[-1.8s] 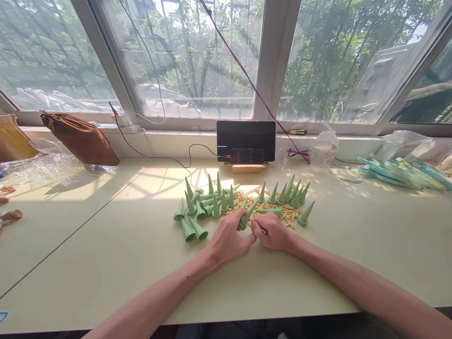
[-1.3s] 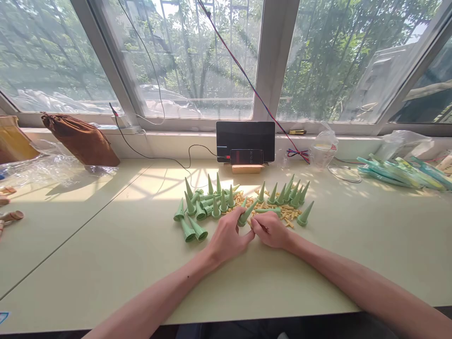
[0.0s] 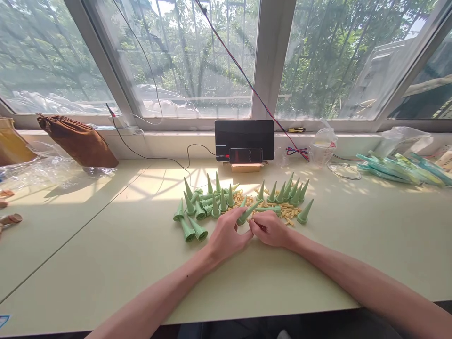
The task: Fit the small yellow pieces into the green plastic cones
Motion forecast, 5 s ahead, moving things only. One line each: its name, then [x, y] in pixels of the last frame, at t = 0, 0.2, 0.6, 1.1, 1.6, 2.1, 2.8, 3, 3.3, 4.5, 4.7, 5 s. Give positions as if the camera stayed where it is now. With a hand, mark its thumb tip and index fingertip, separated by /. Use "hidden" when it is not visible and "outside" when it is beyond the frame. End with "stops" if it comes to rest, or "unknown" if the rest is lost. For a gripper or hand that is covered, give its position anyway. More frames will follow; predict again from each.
left hand: [249, 227]/[251, 216] [250, 226]/[250, 214] [250, 226]/[249, 215] [252, 227]/[250, 214] [250, 229]/[253, 215] [249, 230]/[253, 213] [249, 226]/[247, 218] [248, 225]/[247, 219] [247, 226]/[247, 220] [245, 220]/[249, 213] stops
right hand: [251, 222]/[264, 230] [251, 221]/[264, 230] [251, 222]/[263, 230] [251, 219]/[259, 234] [250, 222]/[256, 235] [250, 224]/[263, 232] [250, 219]/[260, 231] [249, 221]/[261, 230] [250, 221]/[262, 230] [251, 214]/[254, 229] [252, 212]/[254, 227] [254, 208]/[256, 225]

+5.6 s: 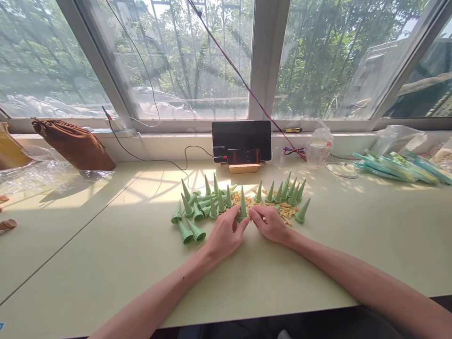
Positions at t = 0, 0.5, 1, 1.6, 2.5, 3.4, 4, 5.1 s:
left hand: [248, 219]/[245, 220] [247, 220]/[239, 225] [247, 220]/[239, 225] [247, 220]/[238, 226] [247, 215]/[244, 216] [246, 217]/[246, 206] [244, 216]/[250, 206] [245, 217]/[250, 207]
right hand: [251, 210]/[259, 223] [250, 213]/[258, 225] [250, 214]/[256, 225] [250, 216]/[251, 223] [251, 213]/[247, 213] [250, 215]/[253, 220] stops

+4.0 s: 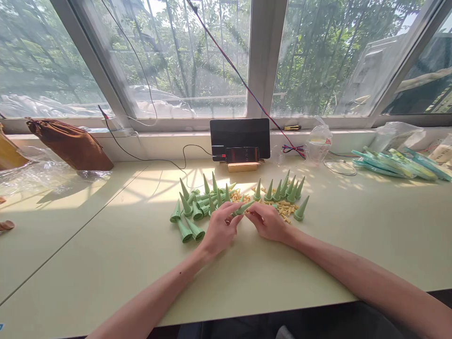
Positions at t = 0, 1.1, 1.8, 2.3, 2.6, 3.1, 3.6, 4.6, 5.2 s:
right hand: [249, 214]/[251, 219] [250, 211]/[250, 217] [250, 209]/[259, 220] [251, 212]/[257, 221] [251, 213]/[250, 217] [251, 212]/[251, 217] [251, 211]/[258, 222] [250, 209]/[262, 219] [250, 211]/[258, 221]

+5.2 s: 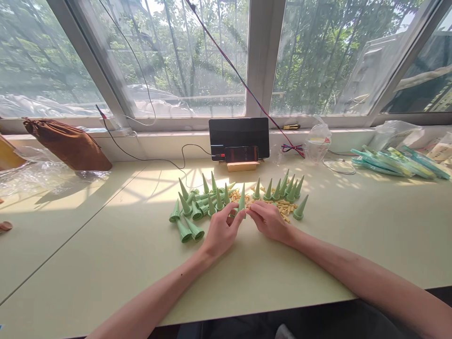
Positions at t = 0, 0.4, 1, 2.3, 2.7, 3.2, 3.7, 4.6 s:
green plastic cone: [242, 200] [243, 200] [245, 204] [242, 199] [243, 199] [244, 201] [246, 206] [242, 210]

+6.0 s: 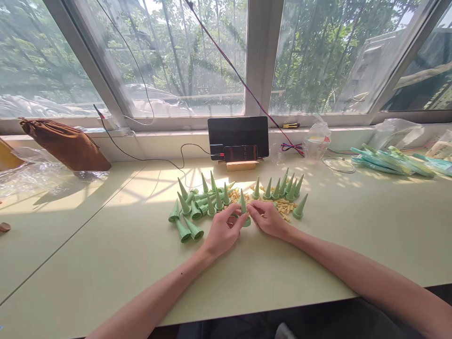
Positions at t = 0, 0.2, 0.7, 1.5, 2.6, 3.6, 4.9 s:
green plastic cone: [244, 209] [245, 213] [245, 211] [240, 209] [240, 215] [237, 219] [236, 220]
left hand: [248, 215]/[246, 215] [251, 218]/[247, 222] [249, 218]/[246, 221] [247, 216]/[245, 219] [248, 217]/[249, 217] [243, 213]/[245, 221] [240, 214]/[239, 228]
right hand: [247, 207]/[254, 218] [247, 207]/[253, 218] [248, 206]/[252, 218] [242, 222]/[237, 204] [243, 223]/[236, 209] [240, 226]/[235, 212] [240, 228]/[234, 214]

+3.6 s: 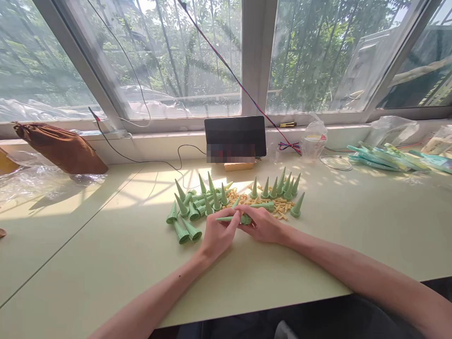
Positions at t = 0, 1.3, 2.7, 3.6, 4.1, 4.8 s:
green plastic cone: [235, 219] [234, 221] [232, 207] [240, 201] stops
left hand: [241, 213]/[243, 221] [238, 215]/[238, 228] [236, 207]/[229, 216] [245, 215]/[242, 209] [242, 212]/[244, 204] [241, 213]/[240, 204]
right hand: [239, 226]/[233, 212] [238, 228]/[232, 215] [243, 214]/[238, 205] [247, 203]/[249, 209] [245, 208]/[255, 218] [244, 212]/[256, 219]

